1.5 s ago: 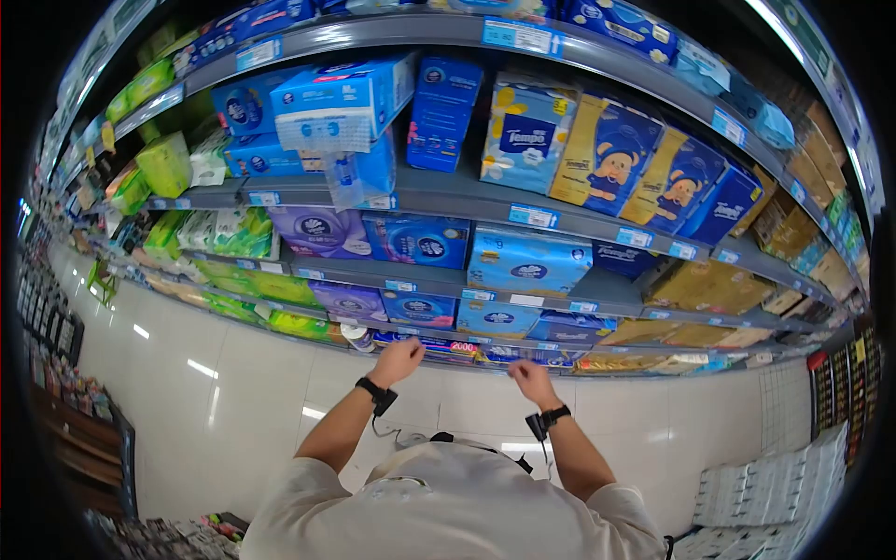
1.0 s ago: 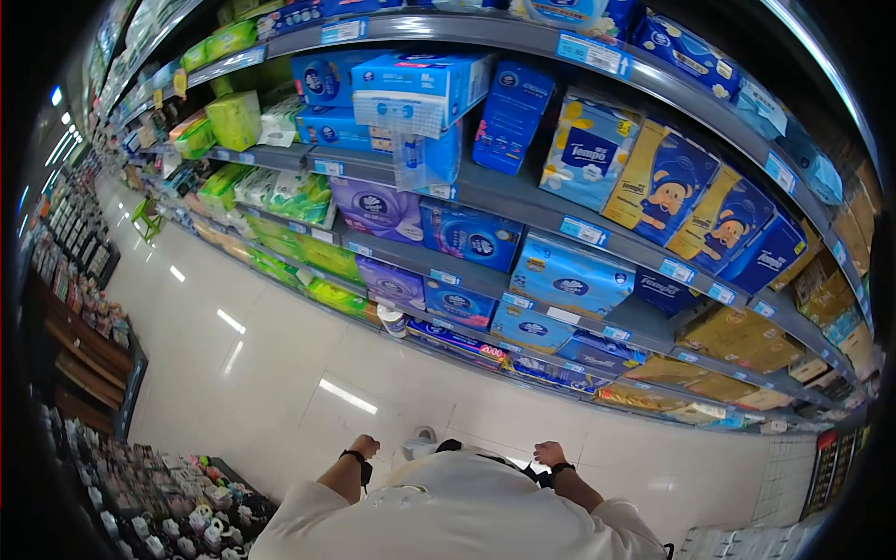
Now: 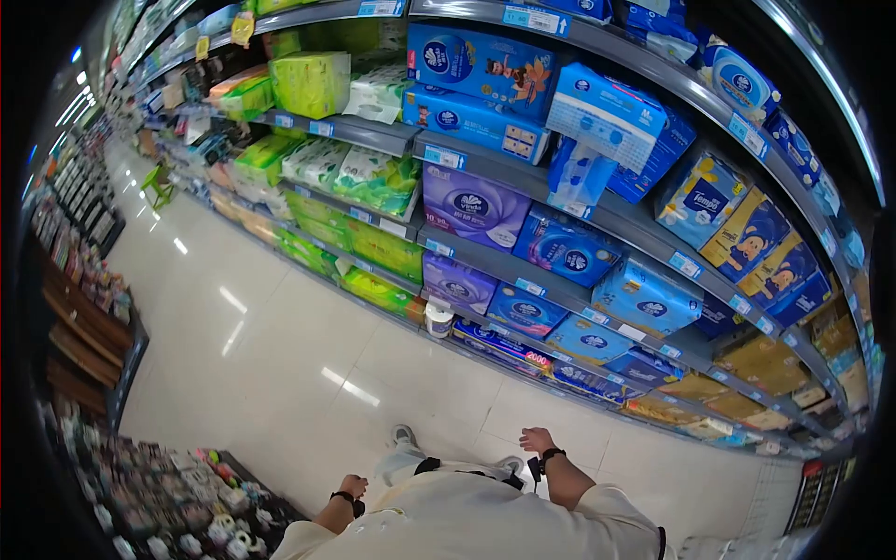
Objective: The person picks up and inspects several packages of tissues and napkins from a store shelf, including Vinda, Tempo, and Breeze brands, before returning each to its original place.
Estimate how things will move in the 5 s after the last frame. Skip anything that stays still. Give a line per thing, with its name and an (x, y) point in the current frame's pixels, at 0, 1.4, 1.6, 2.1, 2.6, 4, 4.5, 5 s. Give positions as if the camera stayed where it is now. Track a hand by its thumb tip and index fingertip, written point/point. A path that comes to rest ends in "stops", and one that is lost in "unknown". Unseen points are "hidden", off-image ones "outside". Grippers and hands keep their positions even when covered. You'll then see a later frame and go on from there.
large light blue Vinda tissue pack: (605, 115) (605, 115) (609, 114) (606, 115) (619, 122) (466, 236) (463, 227) (460, 192)
left hand: (367, 480)/(368, 486) (542, 126)/(543, 54) (531, 111)/(540, 46) (566, 118)/(580, 59) (561, 127)/(581, 69) (429, 285)/(440, 198) (464, 233)/(476, 165) (343, 175)/(345, 134)
right hand: (521, 429)/(521, 434) (634, 170)/(679, 109) (637, 162)/(673, 103) (632, 148)/(656, 101) (636, 160)/(674, 107) (525, 312)/(541, 274) (510, 273)/(512, 238) (536, 223)/(513, 202)

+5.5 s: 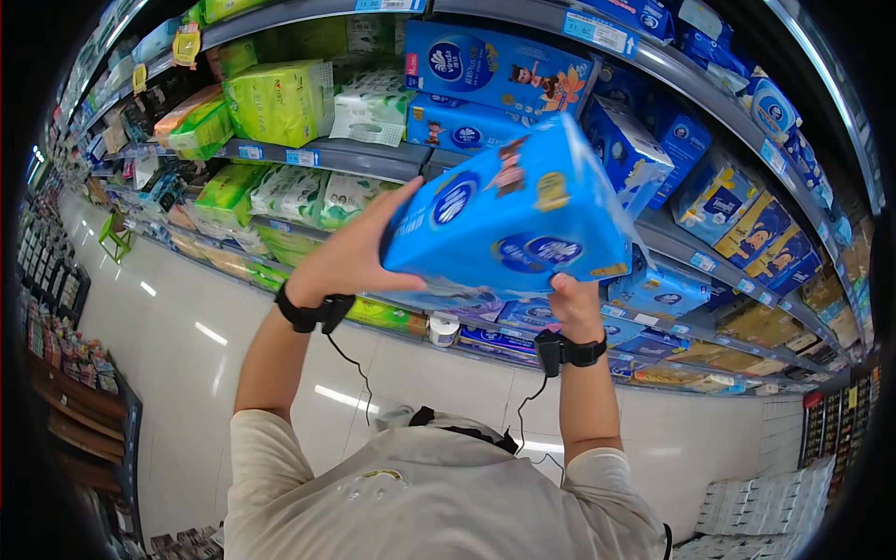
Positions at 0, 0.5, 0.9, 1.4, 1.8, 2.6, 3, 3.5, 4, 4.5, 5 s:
large light blue Vinda tissue pack: (504, 217) (367, 167) (378, 162) (439, 156) (423, 165) (424, 182) (475, 173) (522, 186) (534, 208) (533, 228) (525, 241)
dark blue Vinda tissue pack with pink flower: (627, 154) (627, 154) (627, 154) (627, 154) (627, 154) (622, 157) (626, 151) (632, 142) (650, 163) (688, 161) (654, 166)
left hand: (422, 291)/(420, 181) (337, 214)/(366, 195) (339, 200)/(370, 178) (332, 165)/(343, 142) (339, 182)/(376, 161) (338, 183)/(376, 160) (392, 176)/(427, 153) (435, 180)/(470, 157) (447, 195)/(488, 175) (442, 210)/(483, 192) (440, 221)/(481, 206)
right hand: (554, 274)/(560, 227) (444, 285)/(498, 197) (447, 269)/(498, 219) (499, 241)/(549, 204) (491, 241)/(527, 191) (599, 175)/(671, 186) (599, 171)/(671, 185) (617, 172)/(671, 181) (651, 180)/(706, 191) (717, 168)/(763, 163) (671, 158)/(710, 129)

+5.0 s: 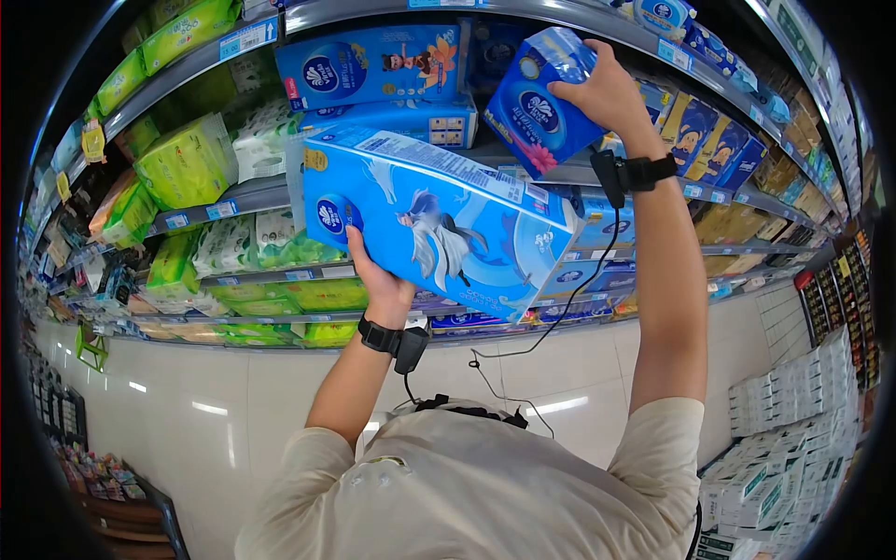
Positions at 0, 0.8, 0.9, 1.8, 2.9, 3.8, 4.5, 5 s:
large light blue Vinda tissue pack: (434, 217) (436, 222) (437, 221) (437, 224) (409, 235) (406, 233) (423, 243) (434, 250)
dark blue Vinda tissue pack with pink flower: (546, 102) (546, 112) (549, 111) (548, 119) (550, 97) (539, 87) (523, 97) (521, 95)
left hand: (345, 226)/(383, 198) (351, 228)/(388, 204) (351, 228)/(389, 204) (352, 238)/(382, 210) (327, 248)/(360, 223) (324, 247)/(359, 221) unknown
right hand: (554, 86)/(591, 45) (560, 123)/(606, 87) (558, 128)/(617, 90) (554, 153)/(588, 123) (529, 113)/(605, 109) (555, 98)/(592, 84) (566, 99)/(570, 86) (562, 53)/(584, 37)

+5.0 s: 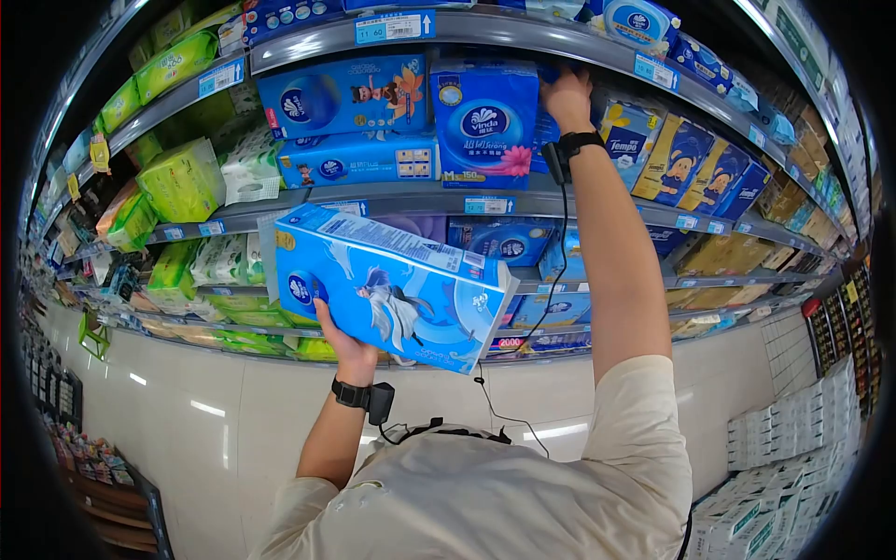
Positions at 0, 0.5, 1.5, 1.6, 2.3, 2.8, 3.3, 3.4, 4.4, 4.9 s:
large light blue Vinda tissue pack: (388, 284) (398, 279) (419, 297) (419, 298) (440, 286) (444, 287) (440, 285) (439, 284) (462, 284) (471, 281)
dark blue Vinda tissue pack with pink flower: (552, 112) (550, 122) (560, 127) (562, 126) (592, 152) (618, 165) (604, 143) (600, 144) (582, 136) (570, 132)
left hand: (314, 299)/(342, 272) (317, 294)/(344, 265) (350, 309)/(370, 274) (350, 310)/(371, 275) (363, 279)/(398, 260) (367, 281)/(399, 262) (363, 283)/(394, 263) (362, 283)/(392, 262) (388, 278)/(416, 260) (401, 272)/(428, 255)
right hand: (533, 77)/(560, 58) (530, 80)/(576, 69) (538, 98)/(602, 89) (543, 98)/(606, 89) (573, 122)/(642, 110) (623, 158)/(682, 155) (625, 142)/(664, 128) (619, 143)/(656, 126) (578, 148)/(626, 134) (583, 140)/(608, 122)

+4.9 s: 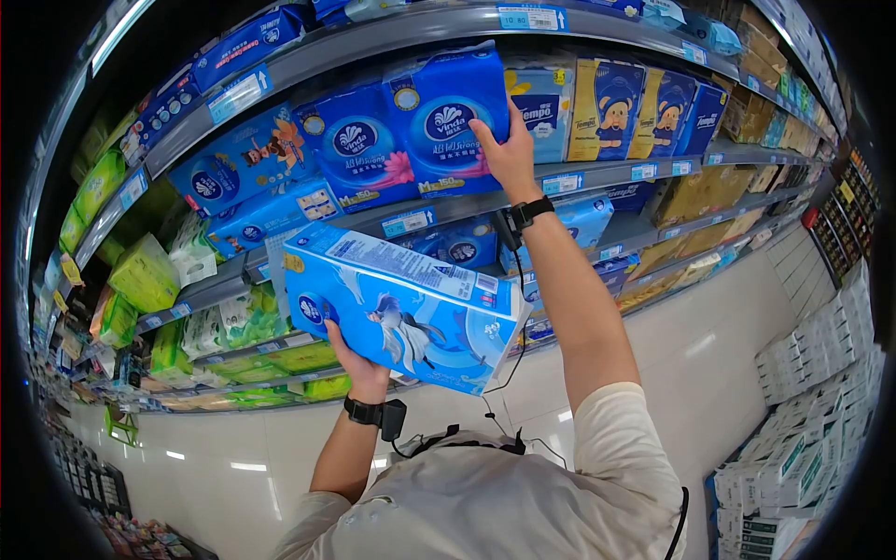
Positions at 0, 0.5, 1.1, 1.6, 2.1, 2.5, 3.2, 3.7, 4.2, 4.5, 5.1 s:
large light blue Vinda tissue pack: (400, 308) (396, 272) (387, 243) (367, 264) (357, 277) (354, 279) (343, 285) (315, 300) (250, 315) (237, 312) (205, 278)
left hand: (325, 320)/(354, 293) (318, 288)/(349, 261) (310, 262)/(345, 234) (291, 286)/(321, 253) (285, 296)/(310, 266) (282, 297)/(309, 268) (274, 309)/(299, 278) (251, 323)/(273, 290) (211, 344)/(228, 314) (199, 353)/(218, 318) (172, 318)/(170, 299)
right hand: (471, 126)/(500, 94) (463, 121)/(489, 96) (448, 161)/(492, 116) (400, 185)/(430, 138) (418, 176)/(453, 137) (423, 165)/(456, 124) (417, 157)/(443, 130) (363, 206)/(369, 190) (356, 306)/(355, 261) (300, 346)/(318, 291) (268, 274)/(286, 226)

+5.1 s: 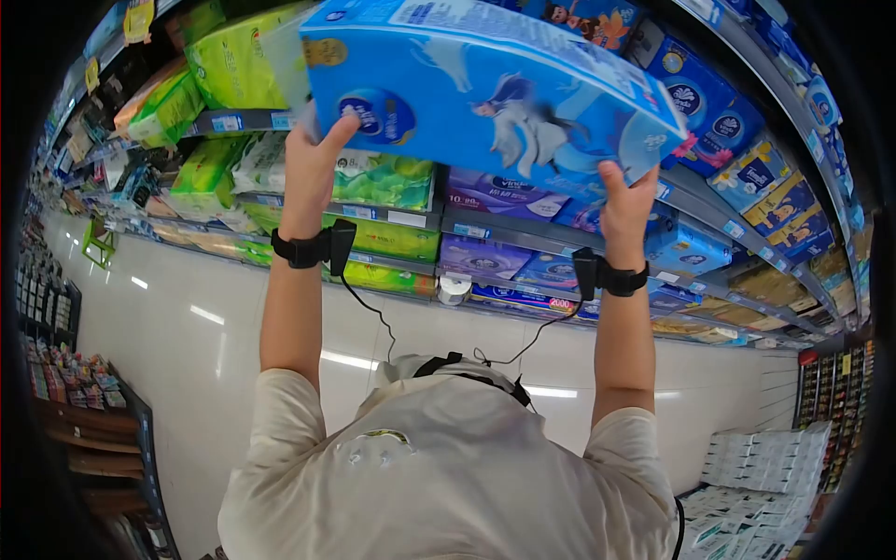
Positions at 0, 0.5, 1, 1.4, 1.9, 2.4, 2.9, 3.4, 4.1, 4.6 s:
large light blue Vinda tissue pack: (490, 98) (523, 54) (536, 29) stops
left hand: (352, 116)/(344, 90) (432, 69)/(389, 33) (459, 16)/outside (462, 27)/outside (465, 28)/outside (455, 24)/outside (432, 19)/outside (432, 30)/(405, 4) (650, 181)/(639, 158) (692, 166)/(665, 123)
right hand: (596, 160)/(631, 128) (641, 94)/(652, 85) (625, 51)/(658, 44) (618, 53)/(667, 49) (573, 53)/(659, 57) (608, 75)/(673, 71) (607, 106)/(647, 83) (622, 127)/(651, 105) (696, 194)/(715, 179) (708, 157)/(709, 144)

